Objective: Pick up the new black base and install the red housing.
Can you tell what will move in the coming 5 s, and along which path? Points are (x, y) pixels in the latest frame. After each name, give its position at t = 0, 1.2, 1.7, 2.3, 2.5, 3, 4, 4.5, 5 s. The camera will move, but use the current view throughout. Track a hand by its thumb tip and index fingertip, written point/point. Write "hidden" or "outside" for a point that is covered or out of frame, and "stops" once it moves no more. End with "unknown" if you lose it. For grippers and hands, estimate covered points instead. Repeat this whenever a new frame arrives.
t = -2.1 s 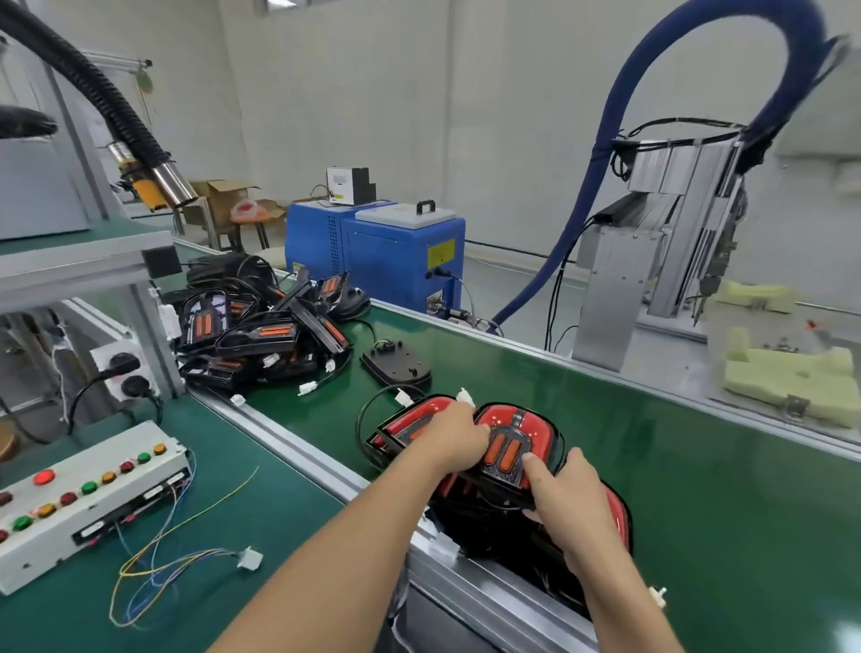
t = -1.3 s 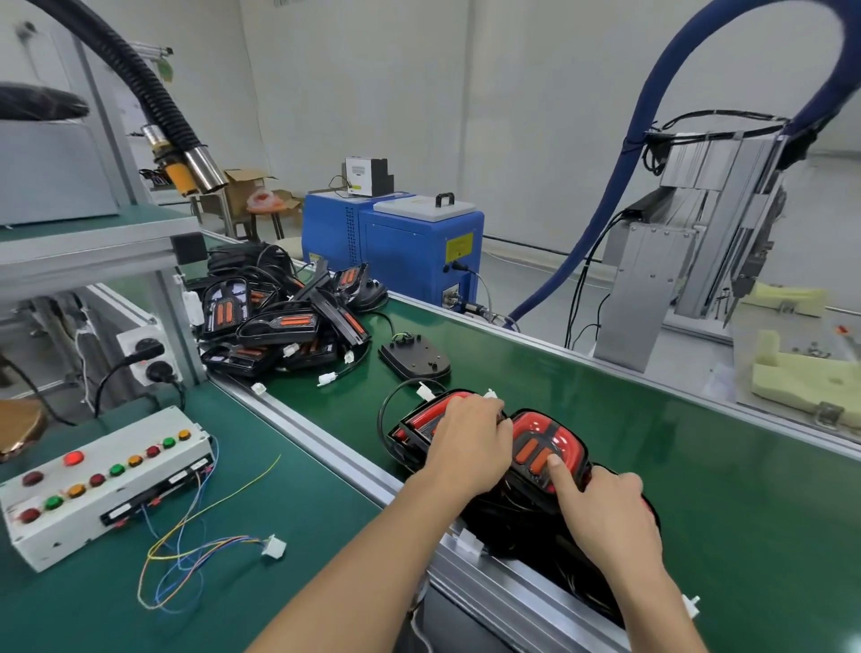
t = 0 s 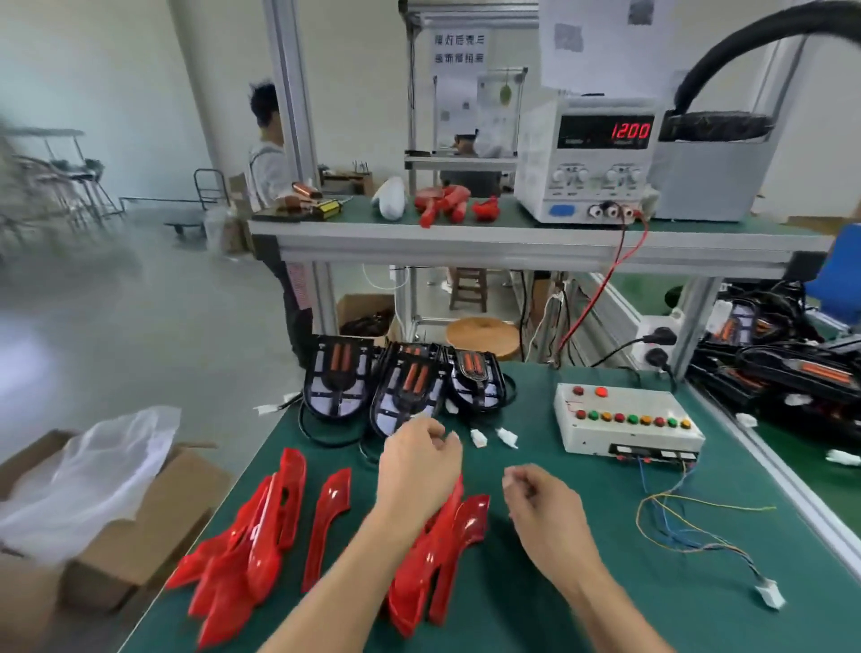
black tail light base with cable: (410, 390) (448, 373) (474, 366) (516, 374) (559, 411) (658, 475) (624, 577) (583, 564) (583, 563)
curved red housing piece: hidden (428, 550) (428, 550) (428, 550) (428, 550) (428, 550) (428, 550) (440, 528) (452, 508)
left hand: (450, 435)/(448, 443) (366, 413)/(378, 433) (396, 460)/(394, 454) (437, 372)/(456, 366) (476, 356)/(503, 387) (542, 390)/(553, 424) (551, 495)/(527, 528) (485, 473)/(470, 479) (454, 508)/(436, 509)
right hand: (510, 482)/(501, 492) (462, 402)/(458, 397) (496, 397)/(494, 398) (519, 410)/(516, 405) (543, 454)/(539, 444) (680, 564)/(662, 531) (687, 558)/(643, 583) (646, 548)/(633, 579) (637, 554)/(661, 608)

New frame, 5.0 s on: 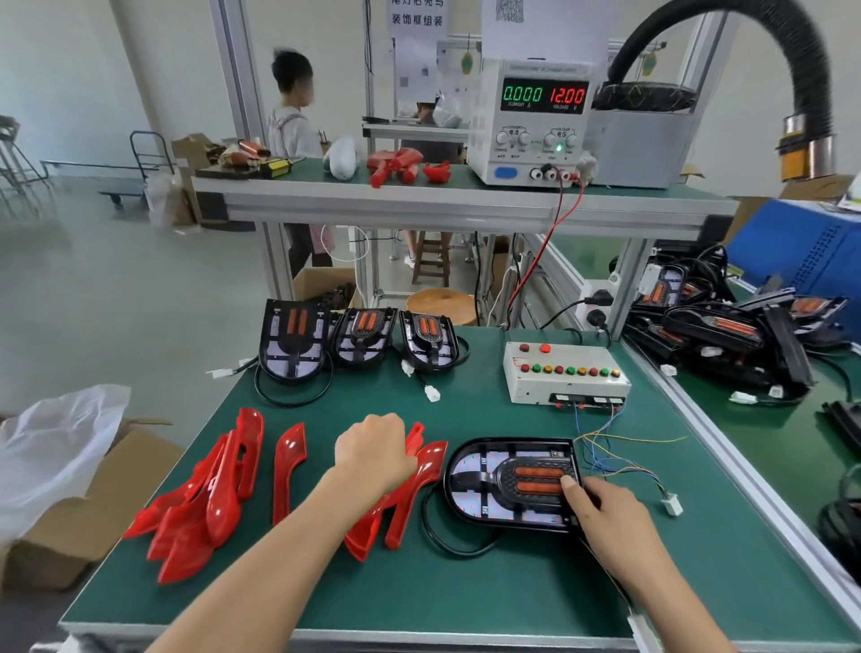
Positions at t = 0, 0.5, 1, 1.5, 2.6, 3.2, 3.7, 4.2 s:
black tail light base with cable: (515, 483) (516, 484) (530, 474) (530, 474) (536, 469) (529, 469) stops
curved red housing piece: (404, 451) (457, 403) (548, 502) (506, 497) (520, 496) stops
left hand: (406, 452)/(389, 452) (466, 402)/(444, 410) (532, 523)/(528, 504) (462, 490)/(458, 496) (504, 472)/(497, 471) (509, 480)/(501, 468) (507, 480)/(498, 468) (530, 479)/(500, 466)
right hand: (565, 479)/(582, 520) (583, 471)/(586, 509) (562, 521)/(556, 502) (563, 518)/(557, 505) (573, 531)/(571, 519) (570, 527)/(571, 515) (567, 526)/(561, 515) (569, 520)/(568, 506)

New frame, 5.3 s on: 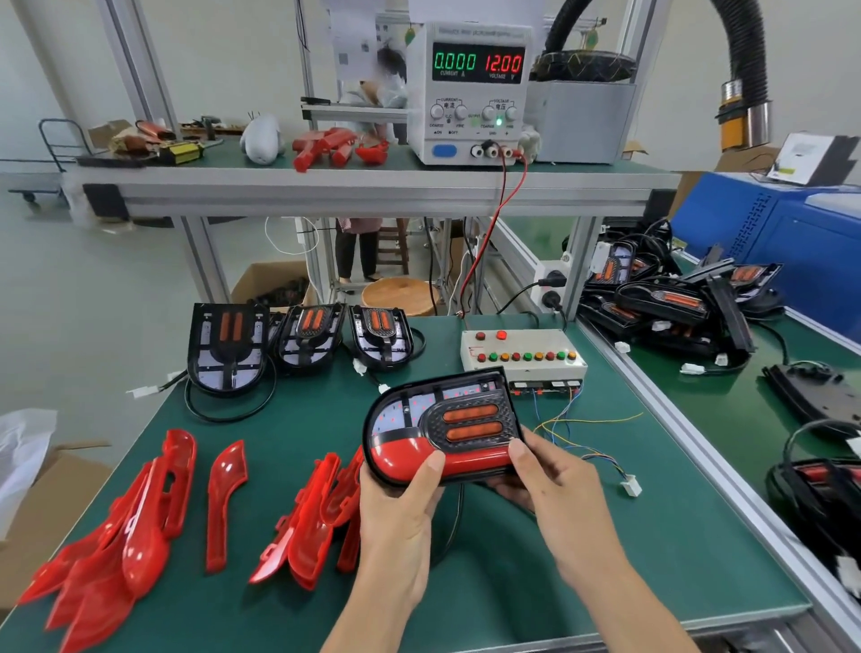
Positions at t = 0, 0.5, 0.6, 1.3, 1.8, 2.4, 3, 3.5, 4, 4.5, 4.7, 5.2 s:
black tail light base with cable: (444, 427) (445, 428) (446, 428) (459, 433) (460, 439) (488, 485) (495, 491) stops
curved red housing piece: (437, 460) (439, 459) (440, 458) (451, 463) (451, 468) (474, 499) (458, 491) (467, 486) (468, 489) (466, 493) (467, 490) (461, 493)
curved red housing piece: (222, 497) (222, 497) (222, 497) (222, 497) (222, 497) (222, 497) (222, 497) (222, 497) (222, 497) (222, 497) (222, 497) (240, 449)
left hand: (446, 461)/(409, 433) (446, 452)/(411, 436) (442, 446)/(410, 435) (419, 440)/(417, 422) (429, 451)/(416, 423) (471, 469)/(449, 424) (457, 433)/(462, 418) (465, 428)/(475, 416) (467, 444)/(468, 422) (456, 441)/(466, 428) (400, 445)/(402, 437) (237, 486)/(217, 465)
right hand: (510, 442)/(497, 419) (514, 442)/(495, 428) (513, 440)/(497, 429) (521, 454)/(508, 437) (522, 464)/(513, 443) (443, 424)/(446, 384) (453, 419)/(438, 409) (468, 415)/(457, 418) (470, 427)/(462, 418) (474, 426)/(459, 421) (475, 424)/(460, 416) (463, 421)/(455, 425)

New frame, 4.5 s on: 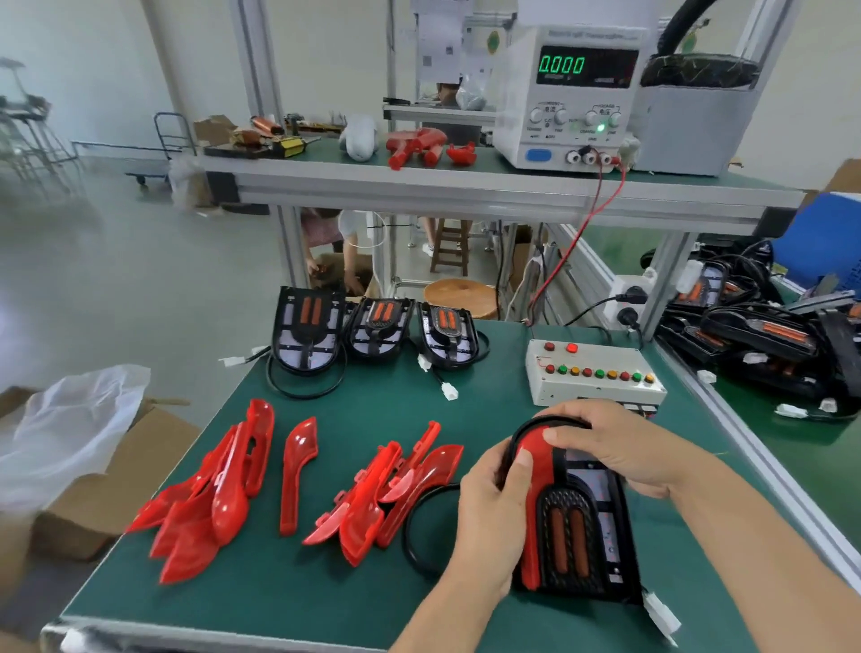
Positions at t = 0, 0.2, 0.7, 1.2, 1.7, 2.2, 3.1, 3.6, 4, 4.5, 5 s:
black tail light base with cable: (569, 514) (572, 510) (565, 510) (555, 511) (570, 511) (567, 517) (569, 526) (561, 531) (559, 535) (554, 537) (552, 517)
curved red housing piece: (531, 505) (531, 502) (523, 504) (513, 510) (532, 525) (530, 535) (544, 533) (530, 541) (528, 544) (521, 546) (518, 531)
curved red housing piece: (295, 469) (295, 469) (317, 427) (342, 381) (546, 446) (572, 450) (591, 496) (582, 498) (581, 500) (575, 500) (572, 480)
left hand: (526, 451)/(537, 438) (471, 446)/(473, 438) (309, 460)/(293, 438) (341, 396)/(340, 386) (550, 432)/(536, 425) (576, 428)/(564, 432) (558, 426)/(523, 474) (548, 417)/(527, 465) (550, 436)/(532, 461) (544, 451)/(523, 456) (527, 433)/(514, 440)
right hand: (544, 438)/(529, 430) (545, 437)/(529, 425) (531, 431)/(522, 434) (517, 437)/(515, 447) (559, 414)/(551, 438) (578, 470)/(594, 483) (596, 511)/(620, 528) (594, 531)/(612, 536) (590, 535)/(602, 539) (593, 536)/(592, 524) (612, 506)/(589, 506)

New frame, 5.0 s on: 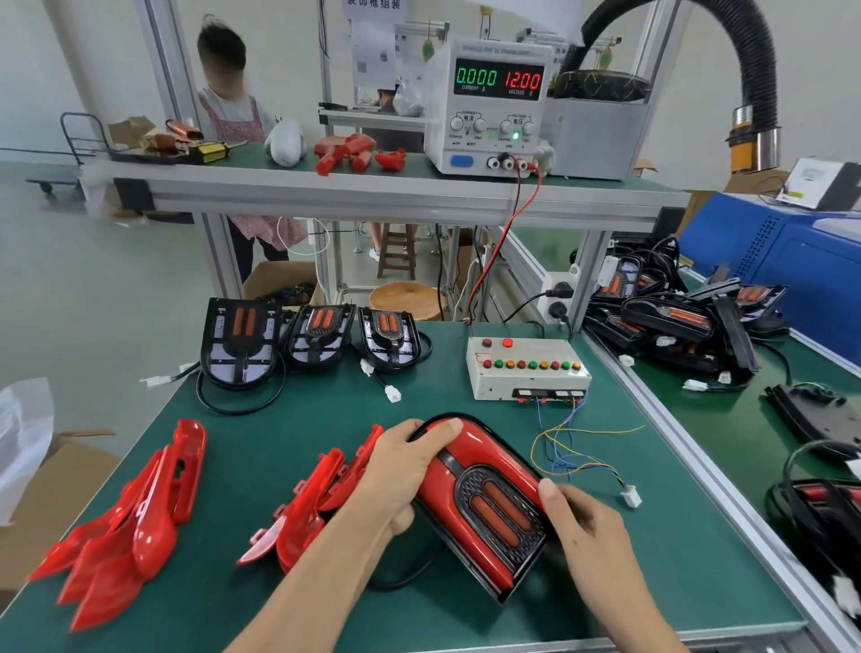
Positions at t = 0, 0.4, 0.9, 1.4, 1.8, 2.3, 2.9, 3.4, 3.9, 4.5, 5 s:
black tail light base with cable: (486, 502) (475, 483) (472, 481) (470, 495) (471, 496) (474, 483) (464, 487) (474, 483) (482, 472) (492, 449) (487, 453)
curved red housing piece: (455, 520) (450, 508) (446, 506) (446, 520) (447, 522) (451, 508) (440, 511) (449, 504) (454, 488) (459, 455) (448, 454)
curved red housing piece: (504, 466) (494, 447) (490, 447) (490, 461) (491, 461) (493, 449) (483, 450) (494, 447) (502, 437) (515, 424) (514, 434)
left hand: (461, 426)/(451, 434) (446, 417)/(439, 427) (441, 415)/(439, 431) (446, 422)/(434, 450) (445, 420)/(430, 459) (436, 423)/(447, 442) (429, 421)/(437, 430) (433, 416)/(449, 431) (447, 410)/(454, 421) (470, 439)/(471, 430) (453, 439)/(466, 433)
right hand: (540, 486)/(522, 488) (535, 468)/(511, 463) (534, 455)/(515, 448) (530, 464)/(512, 460) (532, 461)/(513, 459) (534, 455)/(517, 453) (528, 463)/(510, 460) (540, 462)/(519, 461) (545, 462)/(525, 453) (557, 464)/(533, 462) (570, 578)/(580, 565)

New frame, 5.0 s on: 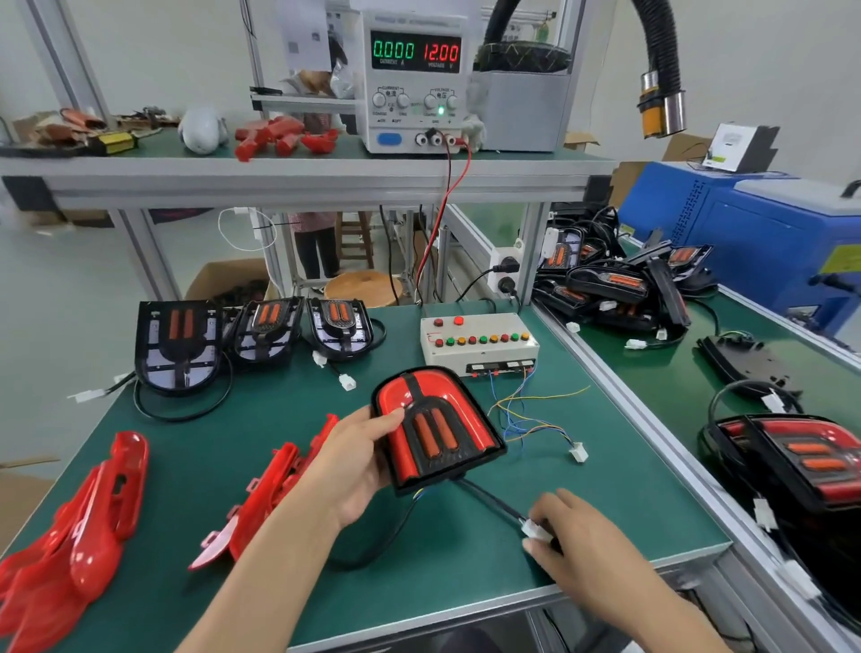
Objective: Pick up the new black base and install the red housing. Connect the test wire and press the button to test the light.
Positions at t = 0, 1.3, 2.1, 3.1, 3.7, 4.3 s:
black tail light base with cable: (435, 427) (464, 517) stops
curved red housing piece: (400, 434) (429, 511) hidden (430, 512) stops
curved red housing piece: (463, 407) (497, 518) stops
colored test wires with white connector: (579, 452) (579, 452) (586, 424) (571, 411) (561, 429) (569, 426)
left hand: (402, 418)/(416, 411) (474, 421)/(451, 404) (584, 419)/(585, 420) (554, 413)/(573, 411) (555, 428)/(553, 423) (561, 430)/(566, 418)
right hand: (523, 534)/(532, 521) (618, 454)/(599, 457) (605, 444)/(605, 448) (579, 419)/(574, 420) (568, 432)/(564, 437) (580, 431)/(574, 433)

